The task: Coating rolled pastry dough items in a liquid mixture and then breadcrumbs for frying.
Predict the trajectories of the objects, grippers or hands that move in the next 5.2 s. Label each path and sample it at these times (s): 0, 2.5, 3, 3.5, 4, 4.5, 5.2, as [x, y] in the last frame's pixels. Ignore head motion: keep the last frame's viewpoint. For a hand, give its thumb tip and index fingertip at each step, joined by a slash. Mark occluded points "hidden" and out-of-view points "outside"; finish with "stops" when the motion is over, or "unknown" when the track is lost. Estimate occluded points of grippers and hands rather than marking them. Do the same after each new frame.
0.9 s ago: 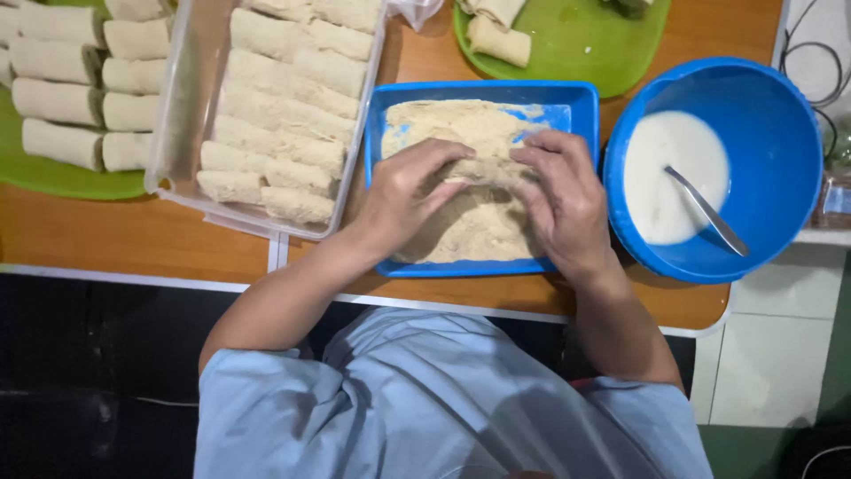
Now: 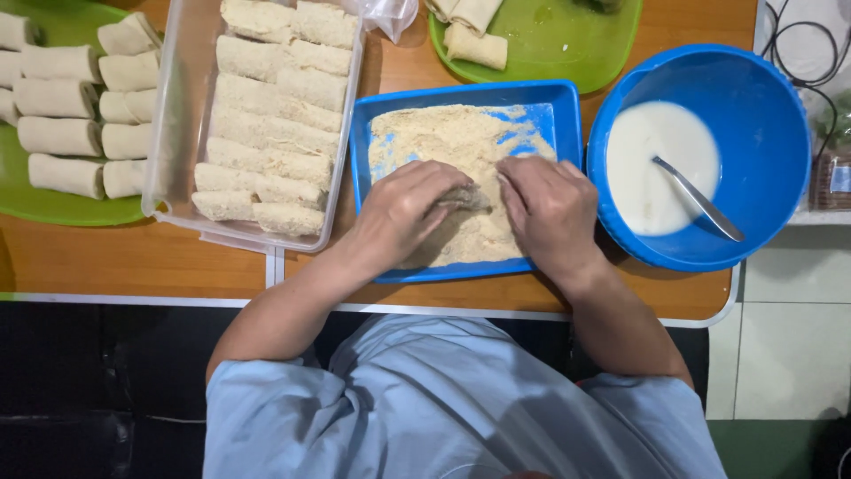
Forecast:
breadcrumb-coated pastry roll: [455, 197] [262, 1] stops
pale rolled pastry: hidden hidden hidden hidden [683, 106] [647, 164] [637, 169]
metal fork: [697, 197] [697, 197] [697, 197] [697, 197] [715, 185] [707, 184] [736, 174]
right hand: [500, 179]/[502, 167] [485, 212]/[474, 198] [482, 213]/[473, 202] [483, 219]/[475, 209] [719, 193]/[724, 183] [740, 203]/[725, 186] [771, 211]/[762, 185]

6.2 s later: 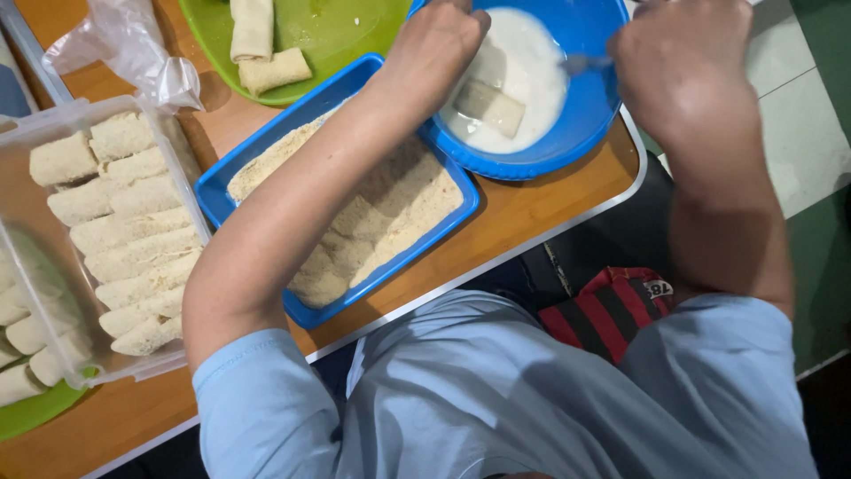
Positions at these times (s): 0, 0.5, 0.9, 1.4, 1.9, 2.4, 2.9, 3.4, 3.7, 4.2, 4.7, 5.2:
pale rolled pastry: [489, 106] [489, 106] [489, 106] [475, 126] [465, 109] [465, 109] [465, 109] [468, 117] [483, 102] [467, 115] [473, 123] [487, 98]
metal fork: [598, 63] [571, 46] [554, 66] [544, 101] [530, 85] [536, 71] [565, 45] [535, 88] [563, 84] [523, 97] [538, 104] [532, 73]
left hand: [465, 40]/[469, 32] [461, 42]/[465, 33] [456, 43]/[465, 30] [460, 42]/[467, 31] [461, 42]/[467, 31] [468, 50]/[473, 44] [472, 47]/[473, 41] [449, 61]/[459, 57] [449, 53]/[455, 52] [460, 57]/[464, 52] [468, 123]/[469, 97] [487, 82]/[495, 71]
right hand: [641, 41]/[652, 53] [620, 43]/[604, 37] [607, 60]/[594, 51] [580, 88]/[569, 75] [585, 87]/[578, 81] [580, 79]/[571, 70] [612, 34]/[604, 32] [573, 88]/[567, 84] [611, 71]/[600, 69] [545, 100]/[540, 92] [572, 107]/[568, 101] [556, 74]/[553, 73]

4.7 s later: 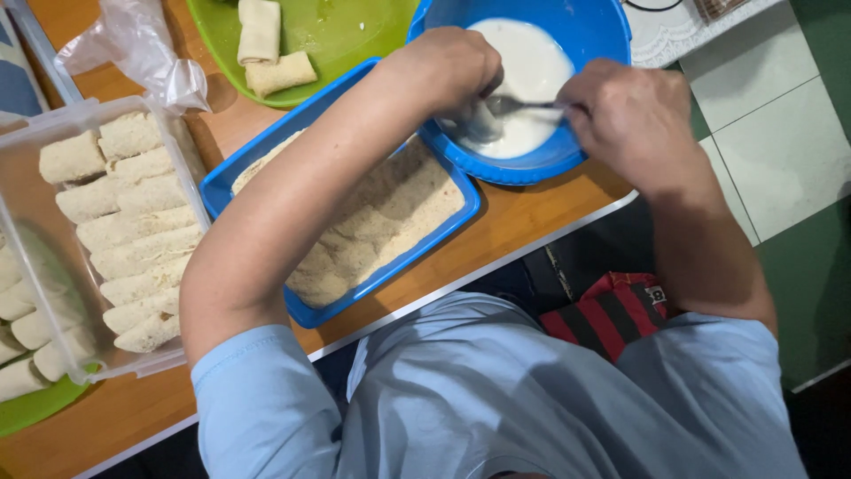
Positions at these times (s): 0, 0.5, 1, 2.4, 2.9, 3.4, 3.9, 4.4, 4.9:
pale rolled pastry: [476, 120] [490, 94] [498, 76] [526, 38] [526, 37] [483, 48] [313, 208] [324, 212] [322, 213]
metal fork: [540, 105] [535, 75] [534, 80] [519, 90] stops
left hand: [471, 124]/[473, 98] [490, 82]/[498, 71] [489, 66]/[502, 47] unknown
right hand: [574, 109]/[570, 102] [558, 76]/[555, 75] [551, 84]/[554, 82] [525, 69]/[545, 57] [531, 71]/[538, 38] [501, 86]/[492, 34] [337, 209]/[321, 180] [378, 228]/[372, 166] [378, 241]/[359, 221]

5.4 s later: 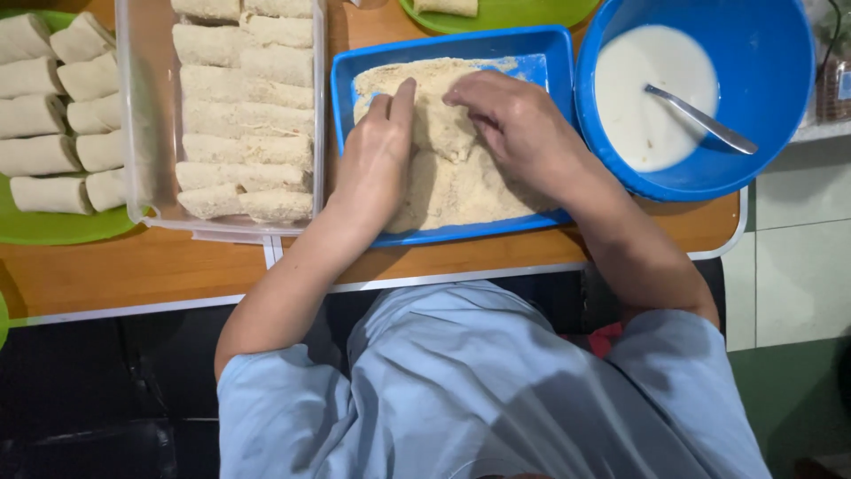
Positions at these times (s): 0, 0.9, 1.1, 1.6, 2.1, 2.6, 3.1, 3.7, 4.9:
pale rolled pastry: [445, 138] [457, 149] [453, 147] [435, 143] [446, 161] [455, 163] [460, 162] [455, 142] [452, 138]
left hand: [390, 141]/[400, 76] [430, 138]/[425, 81] [412, 144]/[435, 92] [407, 149]/[430, 102] [433, 167]/[433, 125] [435, 183]/[453, 122] [455, 179]/[459, 127] [435, 146]/[408, 85] [421, 161]/[433, 94]
right hand: [471, 123]/[448, 95] [457, 120]/[441, 93] [472, 128]/[453, 112] [445, 221]/[429, 145] [455, 214]/[454, 130] [461, 194]/[456, 126] [468, 187]/[462, 142] [483, 127]/[479, 82] [470, 148]/[446, 106]

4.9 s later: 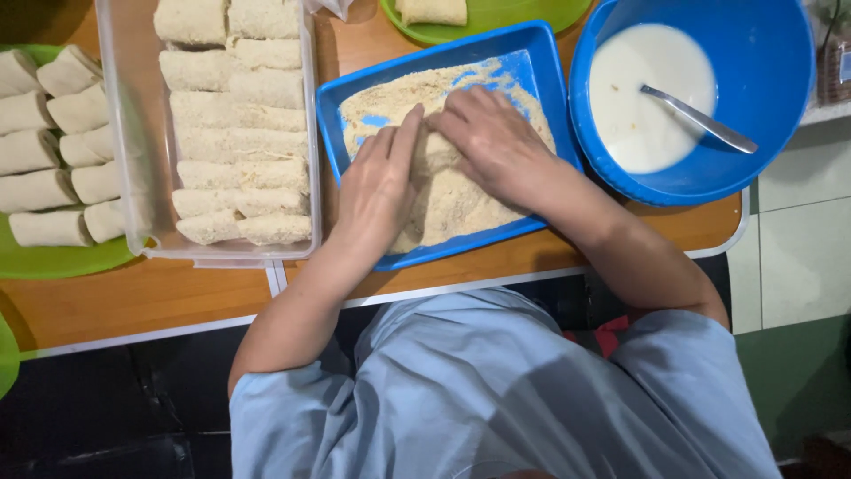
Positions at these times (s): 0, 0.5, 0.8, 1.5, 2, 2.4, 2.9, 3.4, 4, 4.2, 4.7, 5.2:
pale rolled pastry: [440, 149] [462, 145] [462, 145] [461, 142] [451, 156] [459, 140] [451, 145] [450, 164] [449, 168] stops
left hand: [410, 174]/[418, 107] [413, 152]/[421, 120] [404, 168]/[416, 119] [404, 163]/[416, 116] [426, 186]/[429, 117] [442, 179]/[439, 104] [447, 178]/[438, 119] [437, 182]/[440, 145] [432, 191]/[439, 155] stops
right hand: [459, 159]/[432, 117] [470, 217]/[439, 198] [489, 202]/[477, 193] [459, 210]/[424, 178] [471, 177]/[442, 129] [465, 164]/[449, 118] [456, 169]/[441, 115] [476, 175]/[450, 142] [472, 178]/[453, 144] [469, 186]/[453, 151] stops

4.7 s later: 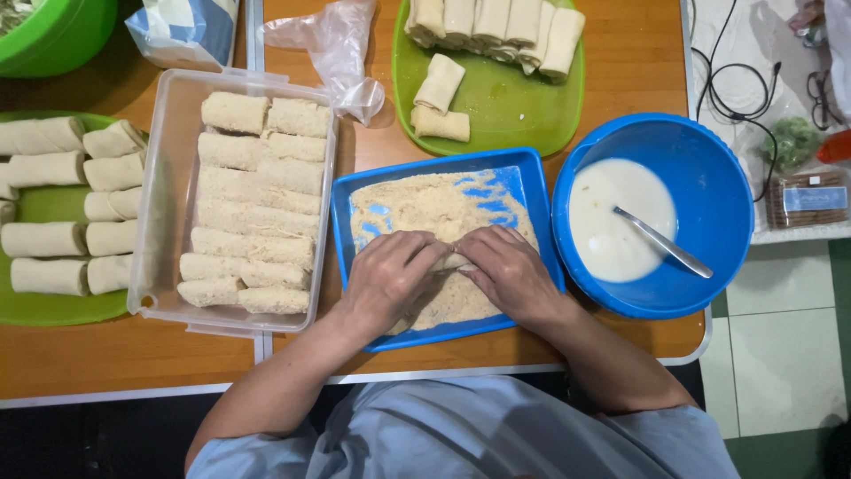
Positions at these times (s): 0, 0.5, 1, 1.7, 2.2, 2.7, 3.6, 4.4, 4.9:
pale rolled pastry: [451, 261] [452, 261] [452, 260] [452, 260] [451, 262] [444, 263] [427, 243] [437, 244] [446, 244]
left hand: [433, 277]/[445, 247] [433, 276]/[444, 249] [433, 273]/[445, 249] [432, 271]/[445, 248] [435, 273]/[444, 248] [443, 272]/[446, 247] [409, 240]/[418, 195] [409, 256]/[418, 208] [431, 262]/[440, 215]
right hand: [467, 274]/[458, 248] [469, 274]/[459, 249] [470, 274]/[460, 248] [468, 273]/[458, 249] [466, 275]/[458, 250] [476, 283]/[464, 238] [448, 264]/[436, 214] [461, 265]/[455, 222] [469, 250]/[445, 210]

